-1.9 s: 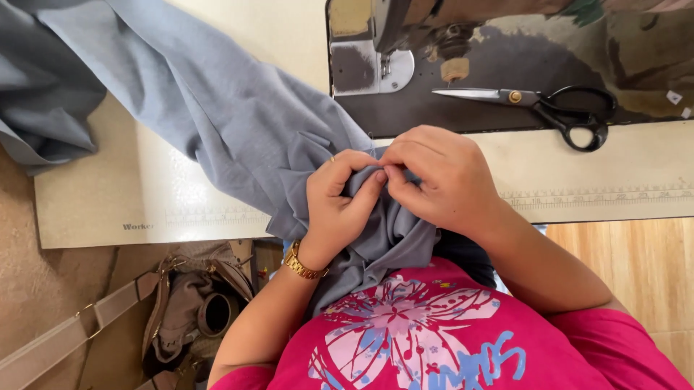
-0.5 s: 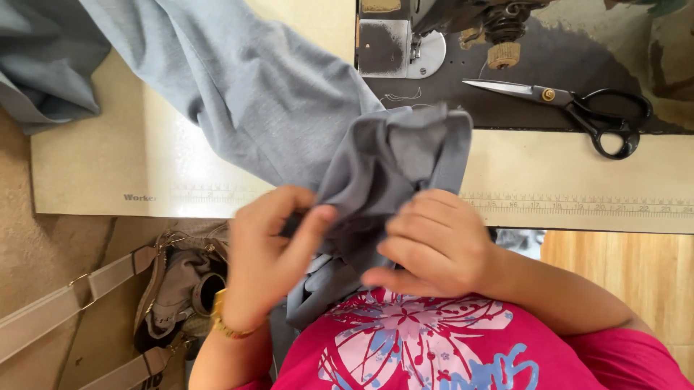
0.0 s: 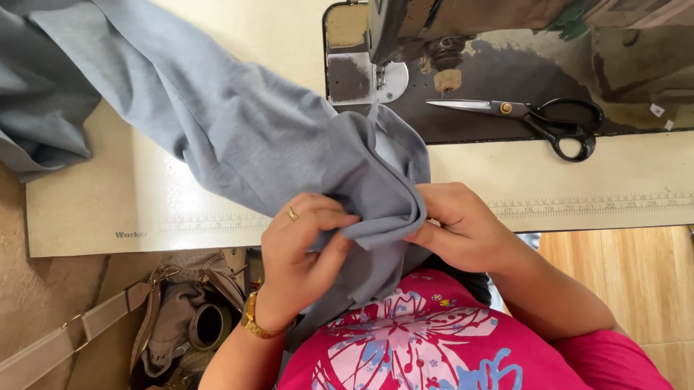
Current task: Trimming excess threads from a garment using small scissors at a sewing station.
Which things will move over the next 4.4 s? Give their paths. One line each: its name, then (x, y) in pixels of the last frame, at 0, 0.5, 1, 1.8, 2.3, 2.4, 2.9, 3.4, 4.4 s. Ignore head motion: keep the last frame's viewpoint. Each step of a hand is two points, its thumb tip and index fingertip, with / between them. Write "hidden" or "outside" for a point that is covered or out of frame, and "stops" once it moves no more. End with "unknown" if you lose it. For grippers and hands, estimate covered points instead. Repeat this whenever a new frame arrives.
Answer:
blue-gray garment: (298, 152) (291, 143) (292, 153) (282, 162) (281, 157) (280, 153) (279, 154) (280, 153) (284, 151)
left hand: (351, 225)/(355, 218) (323, 234)/(291, 254) (270, 290)/(257, 164) (323, 207)/(344, 174) (360, 231)/(367, 182) (341, 219)/(344, 165) (372, 232)/(360, 178) (359, 215)/(343, 167) (368, 207)/(355, 171)
right hand: (404, 225)/(391, 228) (412, 204)/(405, 170) (521, 187)/(480, 183) (423, 196)/(401, 173) (397, 187)/(390, 167) (400, 172)/(423, 117) (396, 224)/(401, 210) (427, 214)/(404, 195) (426, 221)/(412, 206)

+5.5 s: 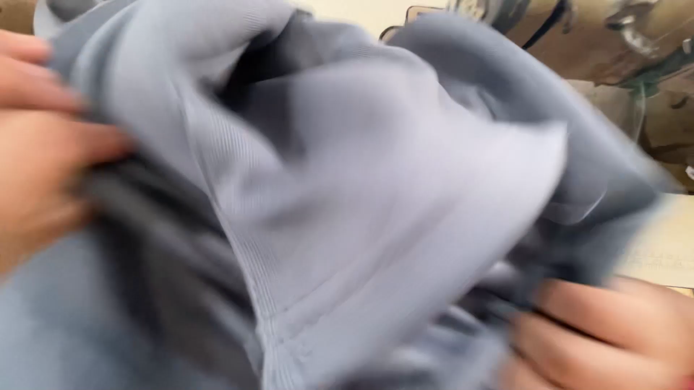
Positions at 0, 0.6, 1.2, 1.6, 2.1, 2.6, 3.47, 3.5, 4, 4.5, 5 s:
blue-gray garment: (325, 195) (315, 147) (331, 151) (318, 153) (313, 156) (311, 157) (312, 155) (312, 154) (312, 154) (313, 153) (316, 148)
left hand: (122, 117)/(130, 122) (378, 204)/(377, 197) (388, 193)/(388, 193) (382, 195)/(385, 162) (374, 186)/(377, 164) (375, 187)/(377, 164) (373, 190)/(377, 162) (373, 189)/(377, 162) (376, 190)/(376, 162) (391, 193)/(386, 175) (379, 188)/(399, 162)

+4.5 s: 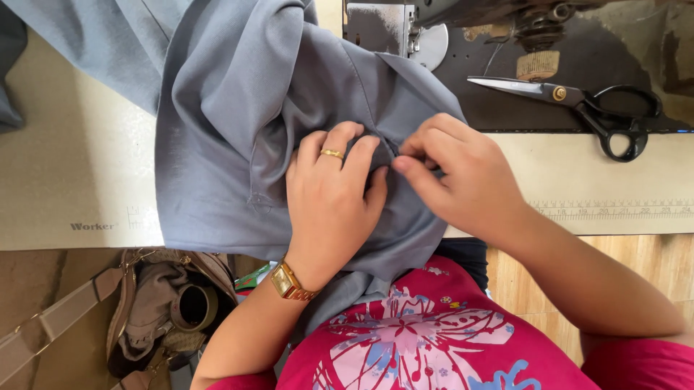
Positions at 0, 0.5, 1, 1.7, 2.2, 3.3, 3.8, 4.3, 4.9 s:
blue-gray garment: (271, 128) (271, 125) (262, 121) (261, 121) (262, 120) (270, 122) (272, 120) (284, 115) (283, 130)
left hand: (377, 169)/(369, 147) (363, 170)/(386, 136) (384, 165)/(376, 165) (386, 166)/(381, 168) (386, 167)/(382, 168) (395, 168)/(385, 172) (394, 167)/(385, 170) (370, 159)/(385, 164) (326, 204)/(340, 183)
right hand: (406, 157)/(410, 158) (392, 161)/(401, 176) (418, 156)/(410, 156) (421, 155)/(422, 165) (424, 160)/(418, 164) (433, 159)/(429, 165) (438, 156)/(431, 164) (583, 128)/(579, 144) (666, 237)/(642, 243)

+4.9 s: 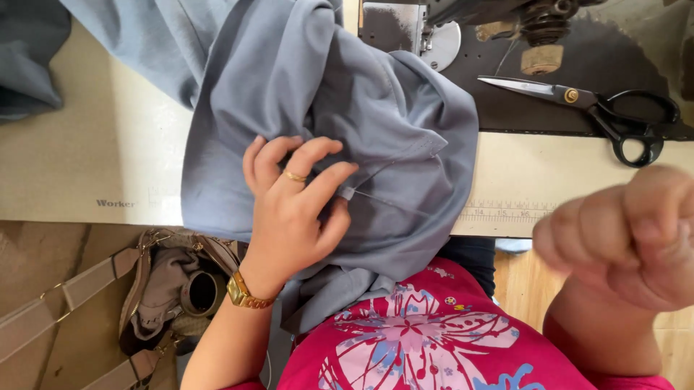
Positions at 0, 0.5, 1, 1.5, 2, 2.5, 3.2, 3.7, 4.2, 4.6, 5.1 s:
blue-gray garment: (298, 119) (316, 117) (306, 115) (310, 127) (319, 124) (304, 133) (306, 136) (311, 135) (304, 135) (300, 137) (295, 135)
black-handled scissors: (592, 102) (592, 102) (592, 102) (592, 102) (592, 102) (592, 102) (592, 102) (592, 102) (592, 102) (574, 135) (529, 136)
left hand: (335, 193)/(350, 172) (360, 169)/(371, 185) (344, 175)/(375, 158) (367, 185)/(383, 186) (371, 190)/(380, 180) (308, 195)/(298, 199) (392, 203)/(356, 169) (354, 172)/(362, 172) (359, 173)/(367, 166) stops
right hand: (667, 231)/(644, 239) (501, 193)/(555, 231) (669, 173)/(640, 162) (422, 206)/(420, 201) (399, 190)/(398, 183) (361, 265)/(362, 246) (411, 190)/(407, 161) (383, 194)/(409, 168) (510, 119)/(536, 91) (474, 141)/(454, 143) (452, 141)/(431, 151)

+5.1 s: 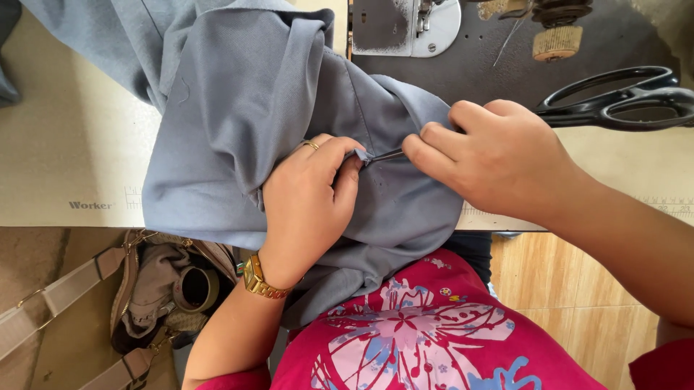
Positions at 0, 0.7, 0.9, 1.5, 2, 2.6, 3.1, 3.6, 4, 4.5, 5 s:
blue-gray garment: (282, 125) (278, 126) (279, 126) (284, 104) (289, 100) (277, 103) (273, 101) (275, 94) (275, 94) (288, 117) (297, 100)
black-handled scissors: (537, 121) (535, 125) (539, 145) (480, 167) (509, 170) (510, 158) (512, 151) (507, 138) (477, 160) (558, 158) (608, 121)
left hand: (348, 160)/(357, 155) (347, 160)/(356, 157) (339, 166)/(356, 150) (332, 141)/(329, 138) (342, 138)/(342, 141) (340, 140)/(340, 140) (341, 138)/(341, 138) (343, 138)/(343, 138) (340, 136)/(341, 141) (216, 127)/(217, 137) (307, 229)/(288, 160)
right hand: (453, 127)/(431, 138) (420, 144)/(409, 145) (402, 179)/(423, 164) (405, 196)/(378, 175) (405, 177)/(383, 143) (399, 149)/(380, 128) (399, 144)/(378, 131) (377, 145)/(382, 138) (367, 174)/(410, 163) (461, 164)/(459, 167) (503, 100)/(522, 73)

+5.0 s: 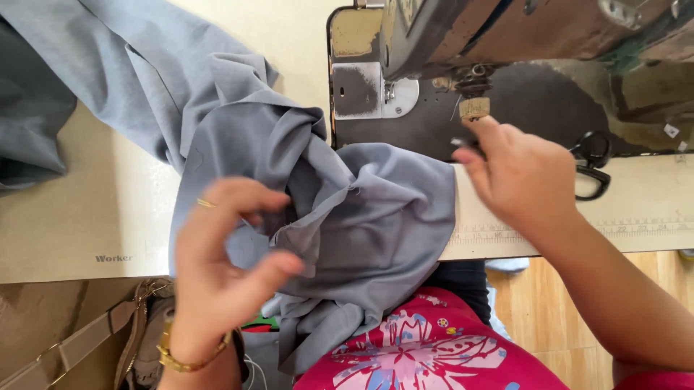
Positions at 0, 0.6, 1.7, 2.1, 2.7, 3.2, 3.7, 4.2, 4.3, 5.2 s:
blue-gray garment: (287, 163) (262, 169) (265, 165) (265, 159) (280, 158) (277, 161) (278, 156) (275, 158) stops
black-handled scissors: (542, 160) (576, 158) (576, 158) (576, 158) (576, 158) (502, 225) (469, 222) (467, 222) (469, 223) (454, 190)
left hand: (298, 259)/(283, 207) (124, 118)/(121, 114) (118, 15)/(106, 26) (336, 191)/(325, 187) (361, 194)/(347, 180) (346, 187)/(345, 193) (350, 189)/(348, 192) (353, 191)/(349, 192) (355, 191)/(350, 191) (313, 184)/(315, 193)
right hand: (460, 149)/(473, 127) (421, 196)/(405, 189) (395, 174)/(387, 169) (392, 172)/(389, 175) (494, 139)/(518, 96) (433, 200)/(428, 196) (384, 200)/(392, 191) (382, 197)/(393, 185) (385, 198)/(393, 186) (390, 175)/(395, 174)

